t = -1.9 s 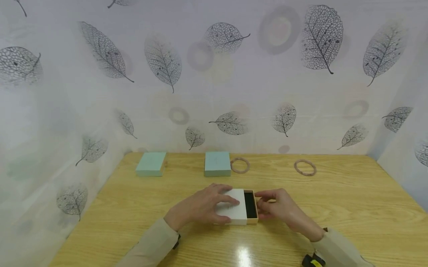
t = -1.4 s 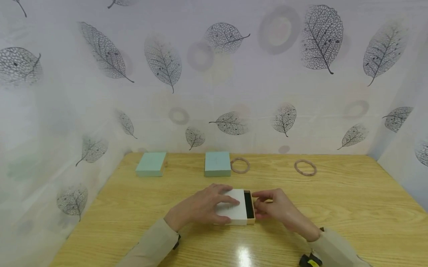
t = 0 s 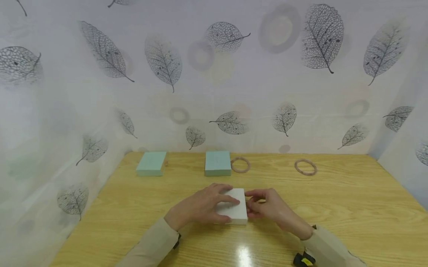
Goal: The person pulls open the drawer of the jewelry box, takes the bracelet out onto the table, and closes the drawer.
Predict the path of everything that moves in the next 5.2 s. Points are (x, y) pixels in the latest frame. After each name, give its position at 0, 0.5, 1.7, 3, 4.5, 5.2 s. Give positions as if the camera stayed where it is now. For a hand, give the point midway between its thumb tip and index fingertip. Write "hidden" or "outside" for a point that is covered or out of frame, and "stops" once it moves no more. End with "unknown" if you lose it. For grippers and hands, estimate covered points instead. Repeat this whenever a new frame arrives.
white jewelry box: (231, 205) (230, 206) (257, 197) (274, 175) (274, 164) (274, 164)
left hand: (234, 213) (231, 215) (258, 205) (276, 181) (278, 169) (279, 168)
right hand: (246, 201) (265, 198) (305, 198) (314, 199) stops

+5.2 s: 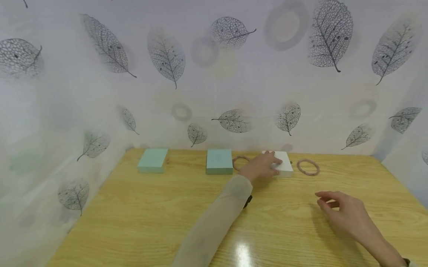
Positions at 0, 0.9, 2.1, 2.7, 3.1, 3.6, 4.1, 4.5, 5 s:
mint green jewelry box: (153, 161) (153, 161) (153, 161) (153, 161) (153, 161) (153, 160) (157, 168) (170, 182) (172, 183)
left hand: (282, 168) (268, 199) (224, 205) (193, 190) (174, 178) (160, 172) (165, 181) (174, 193) (175, 185)

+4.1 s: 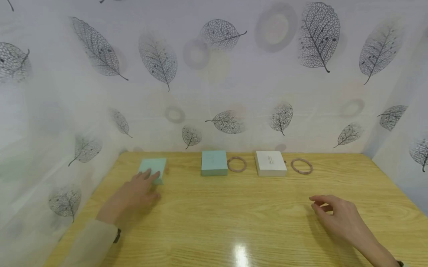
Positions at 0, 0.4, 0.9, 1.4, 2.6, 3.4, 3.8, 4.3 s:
mint green jewelry box: (151, 171) (164, 184) (166, 185) (176, 195) (197, 207) (211, 209) (213, 208) (215, 208)
left hand: (160, 184) (168, 196) (169, 187) (180, 197) (196, 209) (210, 211) (212, 212) (213, 212)
right hand: (312, 203) (311, 203) (312, 203) (309, 203) (284, 209) (244, 208) (233, 209) (232, 207)

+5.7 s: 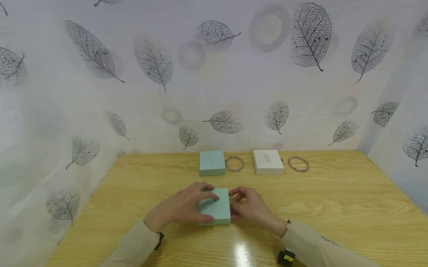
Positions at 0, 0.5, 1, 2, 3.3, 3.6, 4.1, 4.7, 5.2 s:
translucent white bangle: hidden hidden hidden (223, 205) (224, 205) (225, 205) (226, 206) (231, 206) (232, 206)
right hand: (230, 201) (231, 202) (233, 201) (237, 201) (239, 201) (239, 201) (241, 202) (246, 202) (247, 201)

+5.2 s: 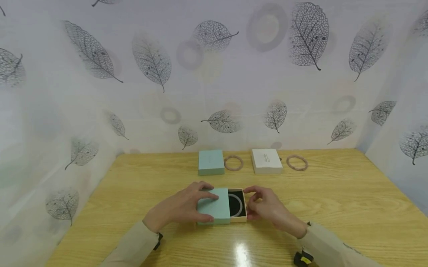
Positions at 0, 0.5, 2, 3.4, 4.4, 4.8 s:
translucent white bangle: (231, 205) (233, 205) (238, 205) (242, 206) stops
right hand: (246, 200) (248, 199) (254, 200) (259, 201) (263, 197) (252, 195)

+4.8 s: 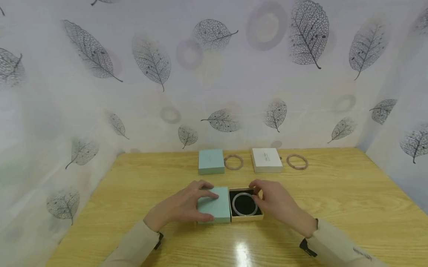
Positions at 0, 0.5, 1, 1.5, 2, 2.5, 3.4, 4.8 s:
translucent white bangle: (245, 204) (245, 204) (246, 204) (254, 201) (272, 196) (287, 197) (289, 197) (283, 198)
right hand: (252, 194) (249, 196) (249, 195) (261, 194) (281, 191) (297, 192) (298, 192) (291, 190)

